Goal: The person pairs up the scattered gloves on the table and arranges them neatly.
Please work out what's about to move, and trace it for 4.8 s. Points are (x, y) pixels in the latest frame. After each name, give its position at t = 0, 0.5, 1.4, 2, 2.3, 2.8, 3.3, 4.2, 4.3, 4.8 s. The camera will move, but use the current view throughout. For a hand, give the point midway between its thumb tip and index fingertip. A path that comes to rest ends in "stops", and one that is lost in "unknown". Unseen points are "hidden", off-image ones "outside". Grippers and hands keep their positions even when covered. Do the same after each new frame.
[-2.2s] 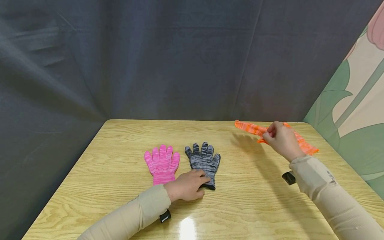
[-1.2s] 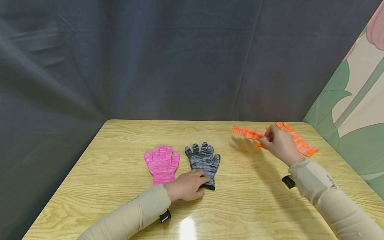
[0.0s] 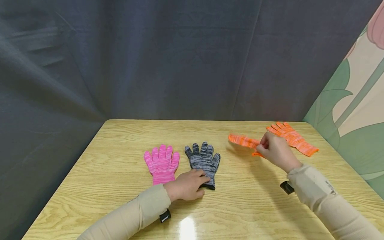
orange knit glove: (248, 143) (245, 149) (244, 160) (246, 164) stops
right hand: (265, 147) (261, 153) (255, 168) (252, 176) (251, 178) (252, 180) (251, 179) (252, 178) (252, 177) (256, 168)

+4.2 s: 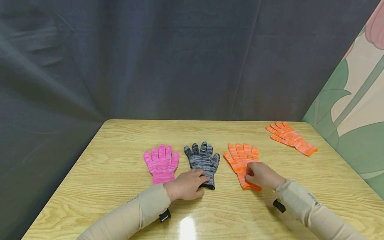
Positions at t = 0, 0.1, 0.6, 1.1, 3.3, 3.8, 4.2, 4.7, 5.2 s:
right hand: (251, 178) (252, 176) (255, 167) (261, 159) (276, 134) (275, 134) (277, 131) (279, 135) (278, 136)

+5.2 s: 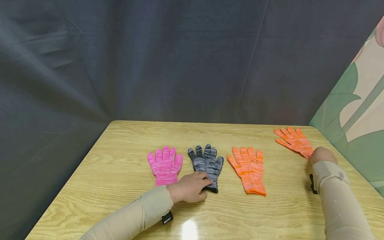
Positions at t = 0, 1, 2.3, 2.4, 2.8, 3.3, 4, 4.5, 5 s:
orange knit glove: (298, 143) (294, 135) (292, 124) (292, 124) (290, 124) (287, 125) (281, 125) (279, 124) (278, 124)
right hand: (283, 140) (314, 145) (311, 130) (311, 130) (308, 130) (304, 130) (299, 129) stops

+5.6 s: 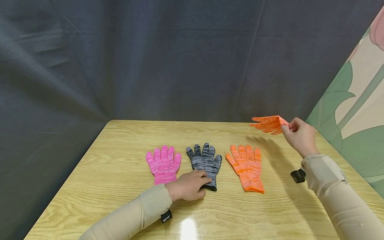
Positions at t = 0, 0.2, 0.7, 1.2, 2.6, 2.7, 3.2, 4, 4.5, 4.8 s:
orange knit glove: (274, 124) (273, 124) (271, 125) (269, 126) (261, 130) (261, 130) (259, 133) (255, 136) (252, 139) (251, 141)
right hand: (292, 129) (291, 129) (288, 129) (287, 130) (280, 132) (280, 132) (277, 135) (273, 137) (270, 141) (268, 143)

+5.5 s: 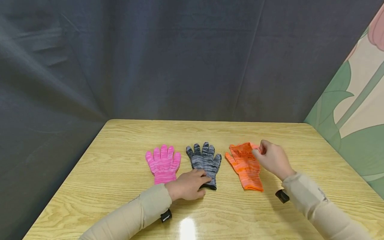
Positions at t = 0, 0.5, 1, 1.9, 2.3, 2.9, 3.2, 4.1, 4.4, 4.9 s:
orange knit glove: (245, 150) (244, 160) (250, 166) (250, 165) (249, 164) (248, 163) (247, 162) (247, 165) stops
right hand: (264, 153) (260, 167) (257, 180) (252, 182) (252, 183) (249, 178) (247, 177) (258, 189) (260, 189) (267, 163)

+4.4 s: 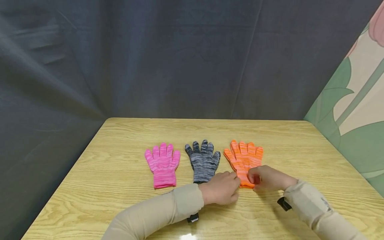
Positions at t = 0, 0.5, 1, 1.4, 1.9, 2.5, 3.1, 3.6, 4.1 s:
left hand: (242, 191) (251, 193) (250, 194) unknown
right hand: (258, 187) (266, 161) (266, 157) (264, 154) (260, 150) (256, 149) (263, 146) (264, 153) unknown

